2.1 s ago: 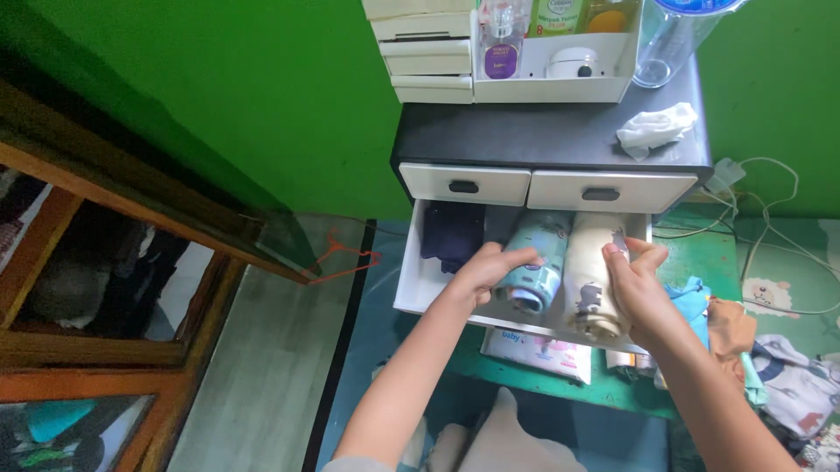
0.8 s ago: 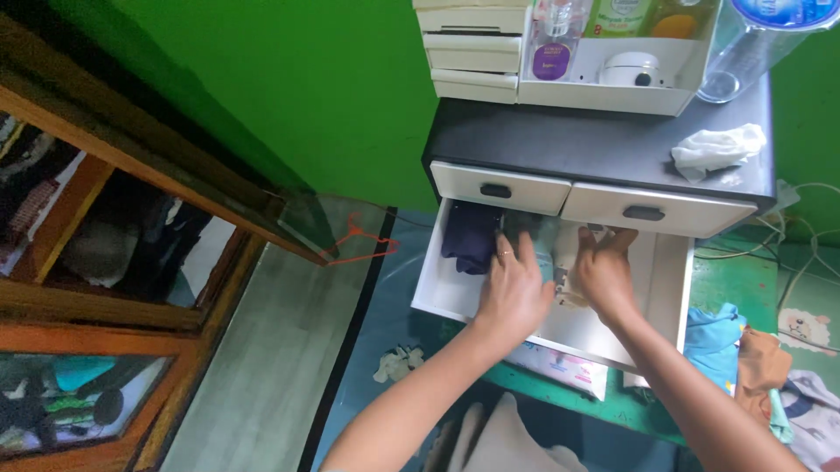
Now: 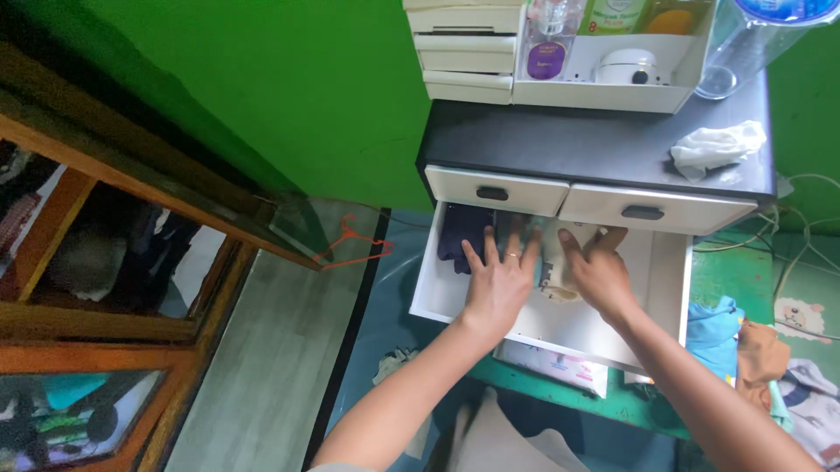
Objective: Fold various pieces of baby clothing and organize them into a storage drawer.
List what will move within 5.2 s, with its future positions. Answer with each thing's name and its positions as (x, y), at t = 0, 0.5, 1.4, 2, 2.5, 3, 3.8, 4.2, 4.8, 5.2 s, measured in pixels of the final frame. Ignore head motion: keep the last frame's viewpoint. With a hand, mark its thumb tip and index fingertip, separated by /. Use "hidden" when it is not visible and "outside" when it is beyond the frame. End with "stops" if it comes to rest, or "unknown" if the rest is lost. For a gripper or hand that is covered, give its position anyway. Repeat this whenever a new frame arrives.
light blue patterned rolled baby garment: (529, 246) (521, 243) (533, 238) (582, 250) (582, 250) hidden hidden hidden hidden hidden
cream printed rolled baby garment: (562, 260) (563, 256) (575, 257) (649, 238) (649, 238) hidden hidden hidden hidden hidden
left hand: (518, 277)/(533, 228) (514, 266)/(532, 225) (534, 286)/(553, 239) (624, 320)/(676, 286) outside outside outside outside outside outside
right hand: (566, 237)/(592, 238) (540, 282)/(587, 239) (552, 292)/(575, 279) (681, 363)/(709, 332) outside outside outside outside outside outside

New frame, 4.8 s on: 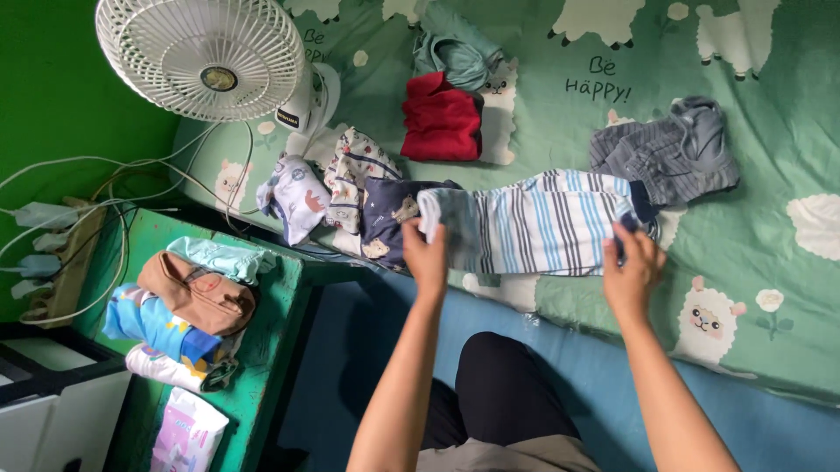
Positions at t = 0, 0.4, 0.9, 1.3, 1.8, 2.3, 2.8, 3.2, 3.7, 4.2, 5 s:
striped baby pants: (453, 226) (528, 238) (545, 319) (536, 323) (557, 344) (602, 337) (606, 321) (597, 326) (571, 297) (606, 285) (592, 299)
striped baby shirt with navy collar: (558, 223) (599, 270) stops
left hand: (443, 227)/(427, 223) (526, 245)/(524, 209) (555, 308)/(571, 287) (508, 319)/(519, 281) (563, 366)/(540, 309) (551, 351)/(548, 328) (539, 333)/(539, 313) (544, 332)/(543, 312) (527, 327)/(527, 302) (481, 331)/(470, 304) (423, 307)/(423, 285)
right hand: (594, 248)/(607, 229) (580, 238)/(606, 188) (592, 299)/(595, 292) (620, 338)/(619, 336) (618, 337)/(619, 312) (720, 388)/(720, 379) (696, 338)/(705, 314) (663, 360)/(673, 339) (650, 333)/(613, 299) (755, 282)/(749, 247) (750, 264)/(752, 224)

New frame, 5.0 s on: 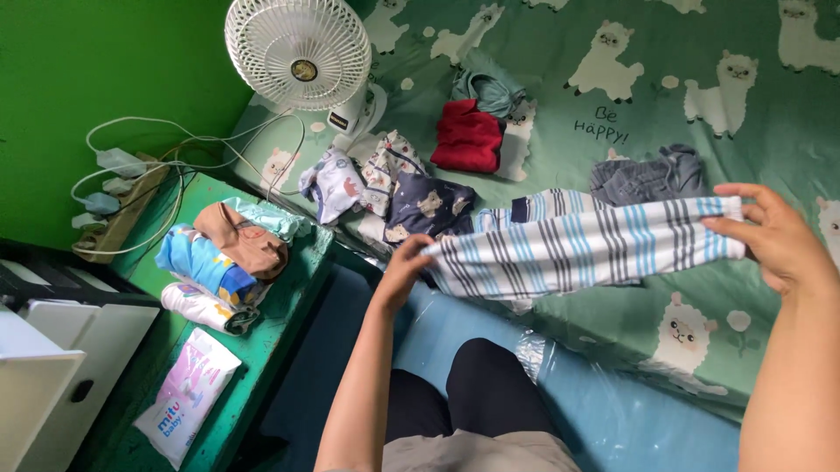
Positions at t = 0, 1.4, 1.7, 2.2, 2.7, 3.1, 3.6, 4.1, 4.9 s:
striped baby pants: (577, 249) (575, 302) stops
striped baby shirt with navy collar: (551, 207) (567, 239) (542, 245) (549, 204) (536, 221) (556, 188) (549, 232) (550, 232) (550, 250)
left hand: (432, 260)/(433, 243) (474, 237)/(465, 235) (473, 251)/(467, 239) (454, 197)/(464, 192) (456, 173)/(441, 158) (455, 140)/(458, 120) (474, 285)/(472, 283) (456, 284)/(461, 264) (559, 204)/(585, 173)
right hand: (711, 224)/(712, 192) (667, 224)/(668, 228) (583, 230)/(616, 226) (653, 200)/(656, 191) (658, 183)/(665, 181) (719, 143)/(711, 145) (634, 297)/(632, 279) (669, 311)/(658, 294) (603, 211)/(607, 205)

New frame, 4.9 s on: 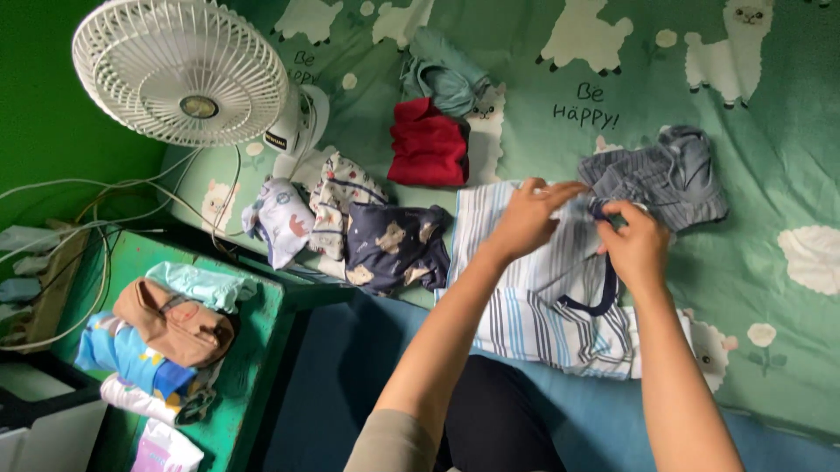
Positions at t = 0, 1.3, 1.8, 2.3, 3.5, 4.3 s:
left hand: (552, 224)/(582, 189) (458, 291)/(454, 278) (459, 272)/(456, 262) (545, 264)/(550, 256) (539, 269)/(541, 264) (546, 274)/(547, 265)
right hand: (603, 226)/(607, 218) (597, 289)/(609, 284) (612, 282)/(630, 286) (567, 276)/(569, 267) (553, 276)/(555, 271) (562, 275)/(560, 269)

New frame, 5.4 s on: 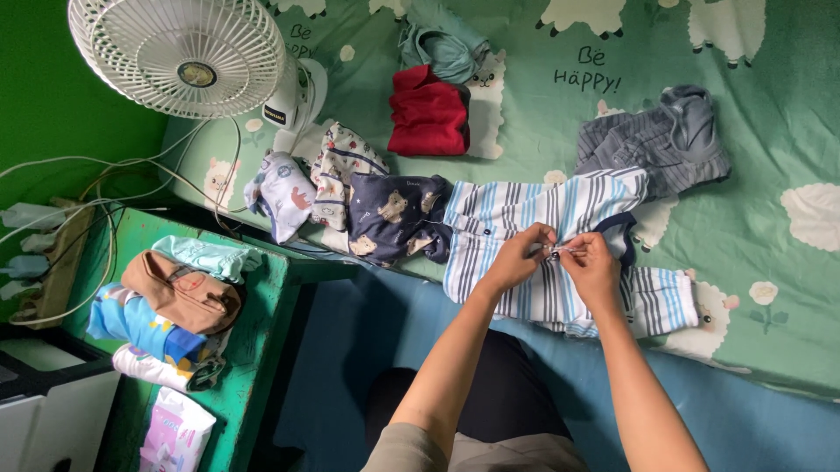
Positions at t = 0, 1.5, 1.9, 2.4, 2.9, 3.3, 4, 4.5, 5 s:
striped baby shirt with navy collar: (541, 249) (546, 257) (541, 256) (546, 252) (546, 254) (547, 254) (543, 255) (558, 255) (551, 265)
left hand: (548, 253)/(552, 237) (516, 259)/(516, 253) (518, 256)/(516, 252) (513, 263)/(510, 256) (518, 257)/(515, 251) (519, 256)/(514, 249) (514, 255)/(513, 247) (482, 259)/(478, 258) (486, 254)/(489, 277)
right hand: (561, 252)/(572, 243) (526, 250)/(528, 243) (527, 246)/(524, 243) (521, 248)/(525, 244) (529, 251)/(525, 247) (525, 259)/(523, 249) (527, 256)/(524, 249) (528, 248)/(534, 233) (490, 252)/(492, 246)

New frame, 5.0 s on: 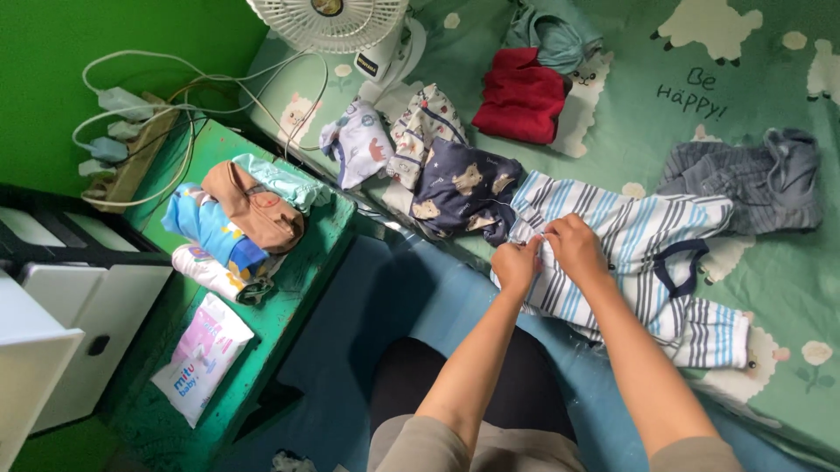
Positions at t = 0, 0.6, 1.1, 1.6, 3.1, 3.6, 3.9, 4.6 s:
striped baby shirt with navy collar: (606, 260) (612, 251) (610, 246) (611, 242) (610, 238) (606, 244) stops
left hand: (537, 237)/(535, 260) (532, 231)/(535, 249) (535, 229)/(540, 241) (533, 237)/(528, 242) (535, 233)/(538, 235) (544, 233)/(539, 235) (536, 236)/(531, 235) (534, 236)/(531, 234)

